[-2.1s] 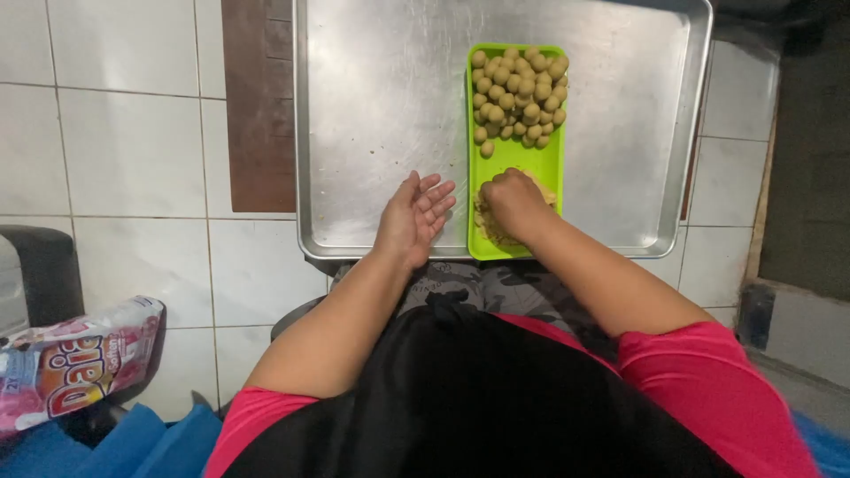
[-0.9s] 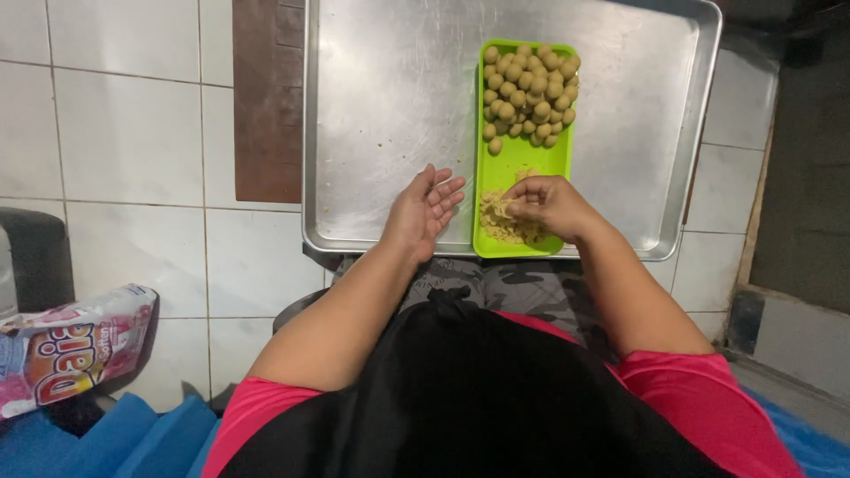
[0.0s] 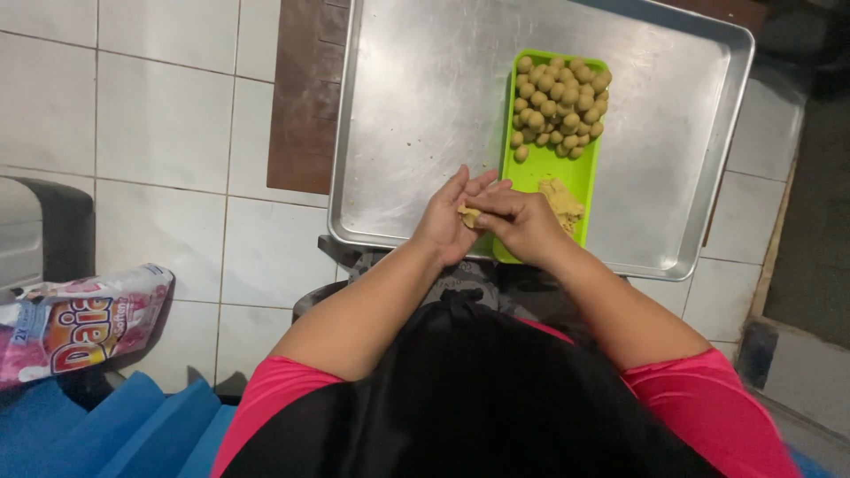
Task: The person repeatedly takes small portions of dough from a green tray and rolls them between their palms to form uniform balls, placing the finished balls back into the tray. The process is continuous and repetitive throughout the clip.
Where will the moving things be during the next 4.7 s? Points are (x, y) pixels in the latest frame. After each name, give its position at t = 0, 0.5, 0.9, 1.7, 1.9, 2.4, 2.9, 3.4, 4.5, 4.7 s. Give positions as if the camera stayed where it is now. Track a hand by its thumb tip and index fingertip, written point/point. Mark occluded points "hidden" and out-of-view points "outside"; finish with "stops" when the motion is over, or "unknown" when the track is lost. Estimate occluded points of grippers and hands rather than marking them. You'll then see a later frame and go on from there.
left hand: (463, 168)/(495, 172) (458, 163)/(501, 171) (461, 168)/(474, 157) (401, 158)/(481, 160) (415, 153)/(483, 155) (420, 158)/(474, 149) (434, 162)/(502, 172) (429, 156)/(499, 156) (440, 157)/(520, 172) (437, 147)/(510, 162)
right hand: (473, 220)/(466, 199) (468, 222)/(468, 204) (479, 213)/(476, 206) (432, 272)/(420, 184) (428, 220)/(436, 132) (431, 247)/(455, 160) (424, 250)/(469, 139) (432, 265)/(475, 163) (459, 213)/(506, 131) (423, 276)/(444, 163)

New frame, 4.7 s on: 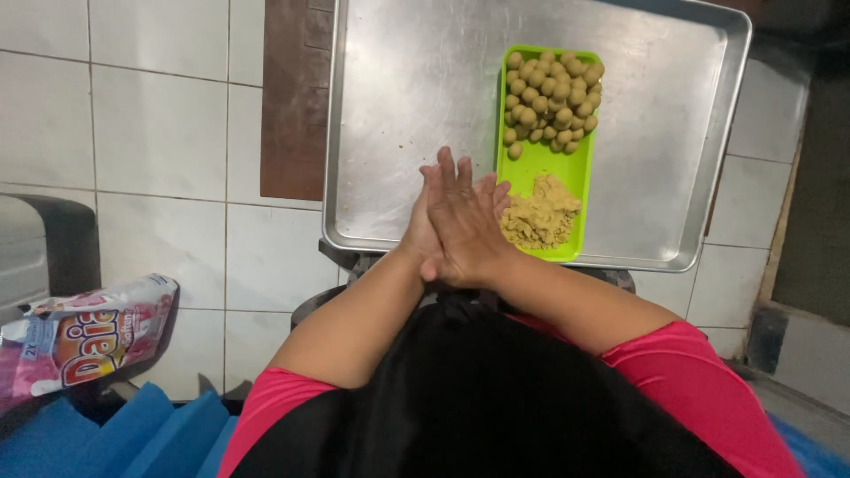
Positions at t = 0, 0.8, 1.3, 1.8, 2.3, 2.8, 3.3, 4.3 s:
left hand: (427, 154)/(501, 165) (431, 165)/(474, 161) (435, 169)/(502, 176) (420, 158)/(487, 181) (427, 167)/(509, 182) (423, 163)/(485, 177) (426, 176)/(497, 188) (411, 167)/(474, 165)
right hand: (418, 285)/(434, 170) (428, 266)/(449, 174) (436, 238)/(470, 139) (419, 305)/(434, 195) (452, 208)/(492, 138) (426, 289)/(426, 179) (445, 212)/(483, 144) (423, 250)/(426, 170)

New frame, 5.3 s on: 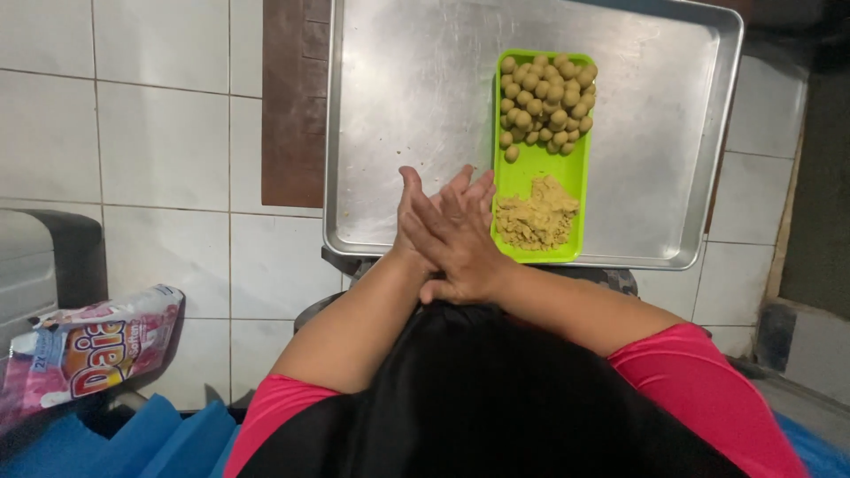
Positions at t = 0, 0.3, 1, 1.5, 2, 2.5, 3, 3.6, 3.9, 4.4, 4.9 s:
small yellow dough ball: hidden hidden (467, 237) (523, 144) stops
small yellow dough ball: hidden hidden hidden hidden hidden (522, 195) (504, 205) (478, 220) (463, 228) hidden hidden
left hand: (400, 170)/(472, 166) (418, 186)/(468, 195) (399, 166)/(438, 166) (432, 172)/(458, 175) (440, 176)/(464, 181) (444, 175)/(466, 180) (445, 176)/(465, 181) (444, 185)/(483, 182) (424, 167)/(503, 182) (441, 244)/(429, 173) (435, 160)/(494, 162)
right hand: (414, 306)/(399, 219) (439, 217)/(451, 155) (450, 248)/(443, 223) (518, 199)/(527, 174) (505, 196)/(503, 187) (528, 188)/(520, 184) (507, 204)/(503, 198) (449, 228)/(445, 229) (465, 188)/(456, 167) (432, 209)/(437, 138) (431, 180)/(471, 121)

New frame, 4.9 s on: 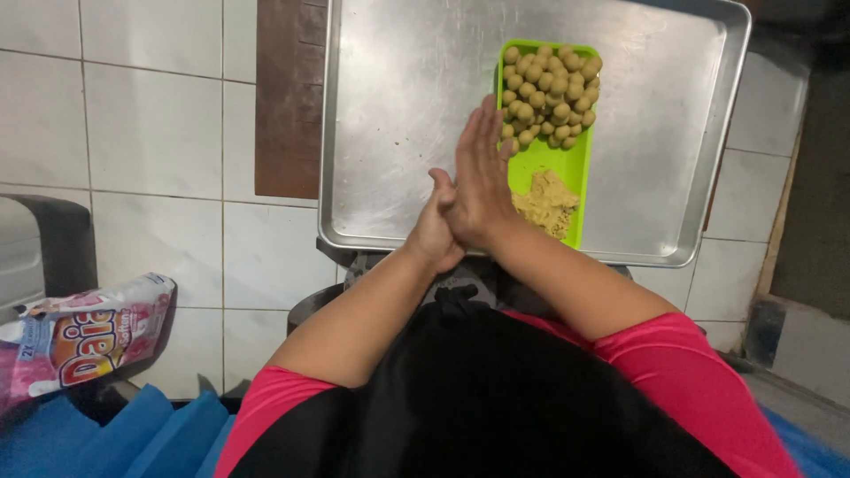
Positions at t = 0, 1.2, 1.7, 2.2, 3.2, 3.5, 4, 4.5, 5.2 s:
left hand: (436, 153)/(497, 155) (429, 160)/(485, 152) (434, 170)/(474, 171) (443, 162)/(496, 164) (429, 160)/(507, 169) (434, 161)/(504, 168) (430, 164)/(478, 174) (437, 165)/(487, 164) (424, 165)/(489, 164)
right hand: (432, 173)/(474, 113) (447, 192)/(479, 131) (439, 178)/(486, 114) (428, 213)/(467, 125) (442, 214)/(484, 122) (445, 204)/(479, 132) (436, 245)/(457, 151) (429, 275)/(436, 181) (467, 225)/(474, 192)

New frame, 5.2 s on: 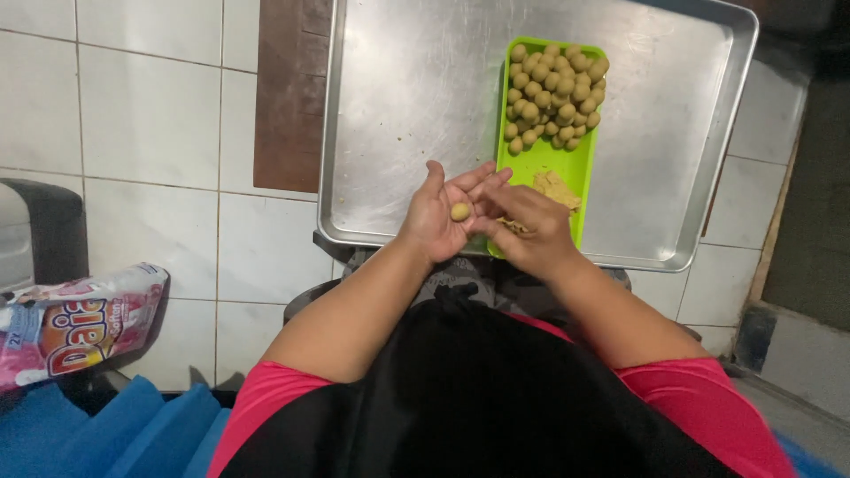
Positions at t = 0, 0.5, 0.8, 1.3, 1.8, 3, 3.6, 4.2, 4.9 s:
small yellow dough ball: (460, 211) (517, 170) (543, 144) stops
small yellow dough ball: hidden hidden hidden hidden (528, 185) (454, 214) hidden hidden hidden
left hand: (427, 163)/(493, 164) (421, 154)/(459, 152) (430, 152)/(458, 158) (447, 163)/(471, 170) (452, 165)/(473, 172) (430, 145)/(494, 162) (440, 227)/(443, 159) (440, 158)/(486, 158) (431, 158)/(500, 159)
right hand: (470, 226)/(478, 192) (506, 172)/(515, 155) (543, 177)/(550, 157) (507, 206)/(514, 199) (530, 190)/(523, 176) (458, 213)/(466, 176) (429, 210)/(436, 135) (417, 249)/(444, 147) (410, 281)/(437, 170)

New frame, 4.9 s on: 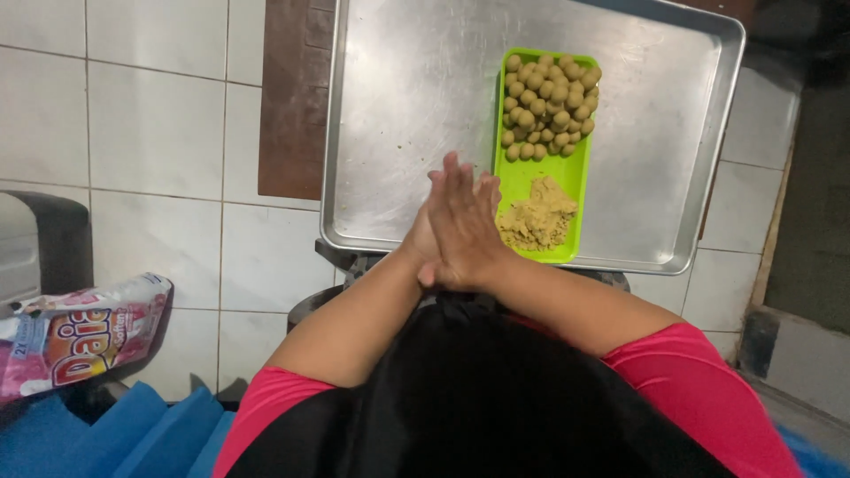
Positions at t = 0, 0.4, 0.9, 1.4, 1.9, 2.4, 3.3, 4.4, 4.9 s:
left hand: (432, 164)/(500, 165) (431, 168)/(488, 170) (432, 168)/(515, 183) (427, 161)/(508, 171) (421, 161)/(500, 166) (435, 170)/(513, 181) (425, 150)/(483, 134) (425, 161)/(515, 170) (410, 167)/(484, 174)
right hand: (412, 285)/(438, 176) (425, 291)/(451, 185) (449, 218)/(498, 127) (409, 288)/(438, 183) (429, 262)/(468, 166) (452, 217)/(503, 124) (421, 256)/(445, 150) (416, 248)/(455, 147) (469, 238)/(473, 200)

